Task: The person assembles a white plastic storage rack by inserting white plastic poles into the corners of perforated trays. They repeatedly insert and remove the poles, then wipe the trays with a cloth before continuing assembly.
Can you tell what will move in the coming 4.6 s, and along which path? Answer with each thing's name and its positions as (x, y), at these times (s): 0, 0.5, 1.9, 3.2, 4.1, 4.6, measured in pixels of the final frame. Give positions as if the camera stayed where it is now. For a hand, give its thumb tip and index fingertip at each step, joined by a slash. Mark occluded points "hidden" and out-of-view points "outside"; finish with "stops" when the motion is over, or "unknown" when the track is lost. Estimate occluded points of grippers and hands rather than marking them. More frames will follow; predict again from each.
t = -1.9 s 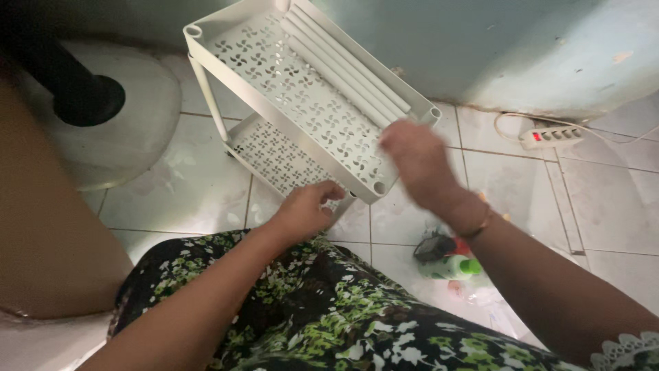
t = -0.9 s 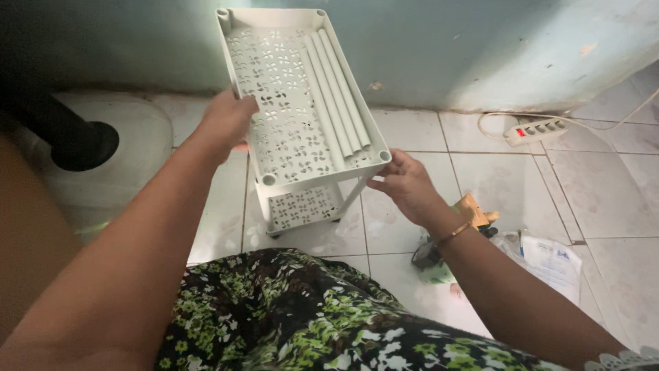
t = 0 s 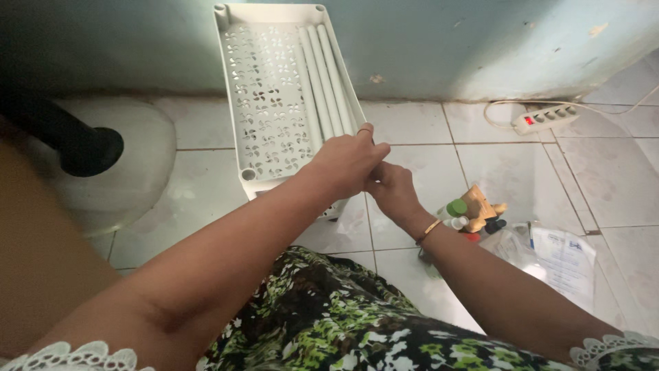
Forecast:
white perforated tray without wheels: (288, 95) (290, 100) (287, 127) (382, 100) (438, 137) (433, 163)
white perforated tray with black wheels: (309, 201) (302, 206) hidden (298, 167) (298, 167) (305, 152)
white plastic pole: (248, 197) (238, 196) (218, 164) (218, 164) (239, 178) (256, 171)
white plastic pole: hidden hidden hidden (330, 199) (330, 199) (356, 185)
bunch of white plastic poles: (326, 85) (327, 92) (257, 117) (416, 119) (446, 160) (410, 151)
left hand: (363, 177)/(375, 153) (350, 196)/(360, 170) (347, 184)/(360, 172) (317, 107)/(317, 119) (249, 153)/(243, 147) (254, 168)/(261, 157)
right hand: (362, 181)/(363, 172) (346, 199)/(347, 190) (370, 150)/(358, 148) (436, 126)/(426, 113) (434, 179)/(438, 179) (424, 195)/(428, 195)

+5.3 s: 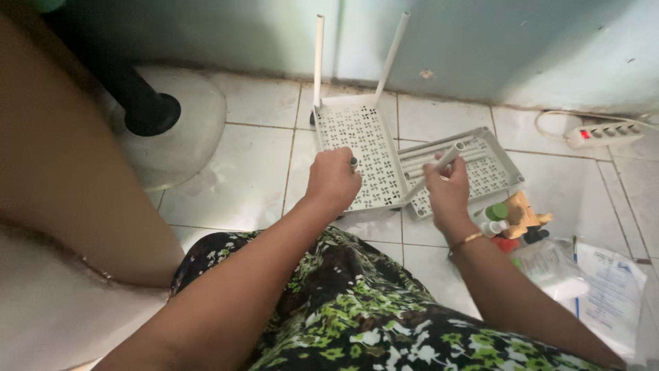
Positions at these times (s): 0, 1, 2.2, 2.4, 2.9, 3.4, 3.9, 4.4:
white perforated tray with black wheels: (357, 155) (329, 139) (341, 166) (339, 171) (342, 216) (342, 230) (354, 222) (315, 220)
white plastic pole: (318, 60) (266, 70) (260, 139) (264, 143) (258, 193) (257, 213) (265, 206) (252, 211)
white plastic pole: (391, 57) (337, 39) (277, 81) (277, 91) (275, 123) (270, 139) (274, 148) (272, 144)
white plastic pole: (350, 175) (375, 177) (431, 162) (432, 165) (447, 206) (450, 212) (465, 221) (464, 192)
white plastic pole: (432, 173) (425, 141) (422, 94) (421, 100) (432, 135) (432, 143) (440, 148) (440, 139)
left hand: (352, 172)/(351, 167) (378, 174)/(378, 168) (287, 154)/(262, 147) (281, 139)/(262, 133) (272, 185)/(264, 180) (269, 200)/(261, 193) (283, 203)/(272, 202) (271, 200)/(266, 197)
right hand: (431, 169)/(440, 159) (427, 133)/(430, 129) (423, 158)/(423, 160) (424, 159)/(423, 163) (436, 203)/(441, 198) (437, 209)/(442, 204) (454, 218)/(455, 213) (451, 205)/(459, 200)

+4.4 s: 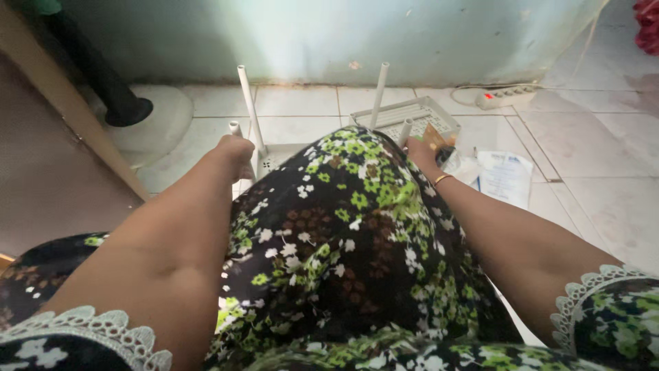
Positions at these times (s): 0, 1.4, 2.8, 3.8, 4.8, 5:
white perforated tray with black wheels: (288, 158) (323, 152) (323, 152) (335, 149) (351, 153) (344, 154)
white plastic pole: (238, 149) (240, 137) (240, 137) (262, 92) (319, 76) (324, 89)
white plastic pole: (250, 106) (239, 91) hidden (257, 103) (292, 77) (301, 76)
white plastic pole: (405, 137) (382, 135) (382, 135) (383, 73) (437, 123) (443, 140)
white plastic pole: (379, 95) (371, 91) (371, 91) (353, 95) (403, 94) (415, 101)
crumpled grey cloth: hidden hidden (407, 112) (340, 150) (317, 102) (323, 114)
beige cloth: hidden hidden (403, 130) (342, 170) (312, 150) (337, 227)
right hand: (397, 150)/(403, 146) (396, 101)/(412, 81) (406, 103)/(411, 95) (342, 140)/(349, 128) (305, 102)/(304, 96) (313, 115)/(307, 106)

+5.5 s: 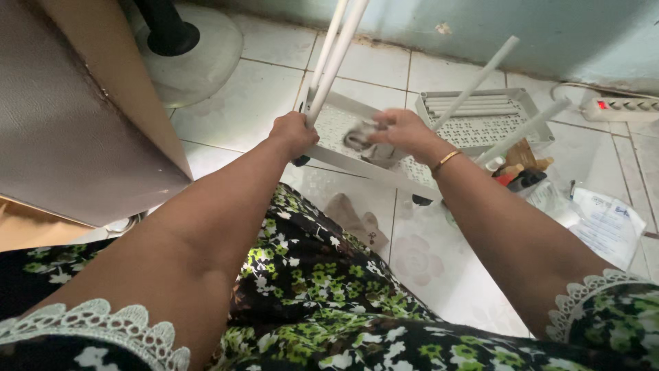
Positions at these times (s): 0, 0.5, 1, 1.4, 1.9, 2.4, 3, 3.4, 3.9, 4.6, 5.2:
white perforated tray with black wheels: (369, 144) (364, 139) (364, 147) (359, 148) (361, 157) (364, 163) (362, 165) (363, 167) (365, 168) (366, 172) (366, 174)
white plastic pole: (336, 57) (353, 61) (382, 74) (366, 175) hidden hidden hidden hidden hidden hidden hidden
white plastic pole: (328, 43) (340, 37) (352, 39) (349, 38) (353, 37) (361, 39) (363, 41) (368, 46) (370, 45) (378, 46) (398, 73)
white plastic pole: (515, 137) (514, 157) (510, 203) (506, 199) (457, 211) (461, 228) (462, 234) (464, 237) (466, 239) (464, 246) (463, 249)
white plastic pole: (474, 85) (482, 93) (502, 115) (487, 118) (495, 115) (506, 133) (501, 142) (503, 147) (505, 149) (506, 160) (499, 160)
crumpled grey cloth: (371, 144) (374, 144) (381, 158) (375, 159) (375, 162) (376, 170) (376, 173) (377, 175) (377, 177) stops
left hand: (316, 136)/(309, 132) (321, 142)/(301, 124) (306, 153)/(301, 145) (306, 161)/(299, 153) (303, 165)/(300, 165) (300, 169)/(298, 169) stops
right hand: (367, 137)/(371, 116) (324, 101)/(326, 89) (375, 103)/(370, 88) (371, 154)/(368, 143) (336, 46)/(346, 44) (343, 54)/(350, 41) (345, 55)/(354, 44) (352, 62)/(355, 50) (360, 64)/(359, 46) (369, 53)/(373, 37) (384, 70)/(394, 58)

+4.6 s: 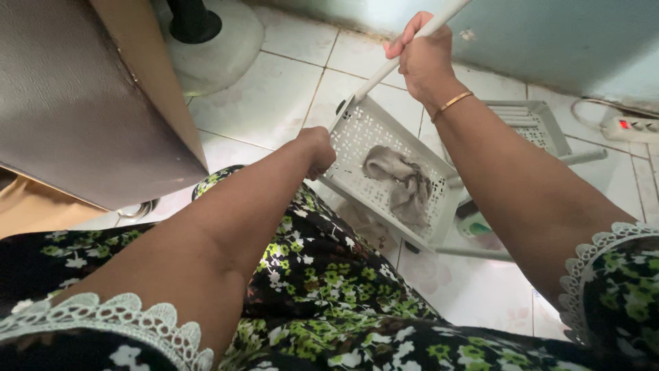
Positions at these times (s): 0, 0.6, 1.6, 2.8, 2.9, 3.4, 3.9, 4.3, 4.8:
white perforated tray with black wheels: (389, 173) (389, 174) (388, 164) (381, 161) (380, 161) (378, 161) (375, 162) (378, 165) (377, 171)
white plastic pole: hidden hidden (362, 188) (372, 183) (375, 188) (376, 196) (373, 198) (372, 199) (372, 204)
white plastic pole: (412, 46) (433, 74) (372, 164) (369, 156) (368, 157) (370, 180) (366, 179) (367, 181) (368, 187)
white plastic pole: (486, 254) (485, 257) (514, 240) (520, 193) (532, 201) (443, 171) (377, 165) (381, 168) (382, 173)
white plastic pole: (535, 168) (528, 168) (520, 154) (499, 123) (504, 133) (516, 141) (509, 139) (515, 148) (515, 155)
crumpled grey cloth: (402, 181) (399, 183) (400, 174) (393, 165) (393, 164) (390, 172) (389, 171) (390, 172) (391, 179)
left hand: (321, 167)/(318, 167) (321, 168)/(319, 166) (319, 169)/(316, 144) (313, 164)/(313, 163) (313, 164)/(313, 164) (311, 165)/(310, 166) stops
right hand: (403, 53)/(408, 37) (419, 70)/(430, 58) (452, 245)/(449, 243) (454, 228)/(459, 221) (454, 224)/(460, 220) (390, 180)/(372, 164) (458, 144)/(454, 141) (490, 157)/(485, 158) (483, 175)/(486, 167)

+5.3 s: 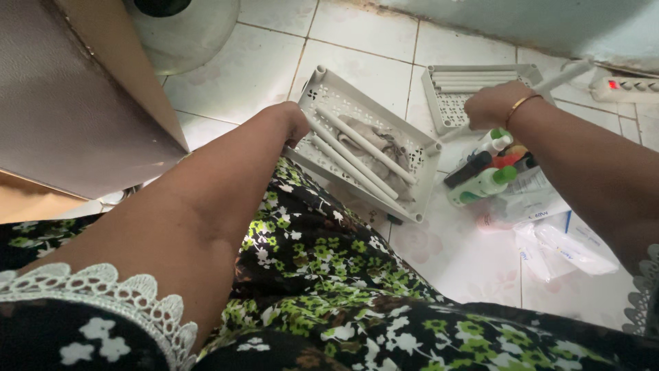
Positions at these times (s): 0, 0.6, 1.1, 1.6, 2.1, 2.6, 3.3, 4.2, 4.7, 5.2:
white perforated tray with black wheels: (362, 142) (364, 146) (365, 145) (366, 145) (371, 158) (373, 138) (373, 135) (364, 143) (388, 141) (385, 130)
white plastic pole: (358, 175) (357, 177) (353, 169) (362, 145) (473, 112) (477, 93) stops
white plastic pole: (352, 158) (354, 161) (351, 154) (364, 141) (471, 109) (474, 81) stops
white plastic pole: (366, 144) (360, 150) (357, 146) (368, 137) (480, 111) (495, 94) stops
white plastic pole: (515, 103) (365, 143) (363, 141) (372, 136) (478, 105) (481, 76) stops
crumpled grey cloth: (376, 149) (378, 153) (381, 145) (384, 154) (389, 166) (390, 148) (402, 152) (393, 136) (409, 122) (366, 104)
left hand: (292, 141)/(290, 141) (294, 140)/(292, 140) (294, 140)/(292, 138) (294, 135)/(291, 134) (297, 152)/(294, 153) (300, 132)/(299, 137) (303, 128)/(310, 103) (293, 113)/(299, 112) (316, 155)/(317, 121) (321, 146)/(314, 128)
right hand: (479, 130)/(483, 127) (364, 145)/(361, 137) (354, 187)/(353, 134) (363, 160)/(362, 133) (470, 94)/(469, 99) (413, 116)/(417, 115) (409, 139)/(414, 138) (393, 160)/(383, 134) (406, 145)/(393, 129) (358, 123)/(346, 102)

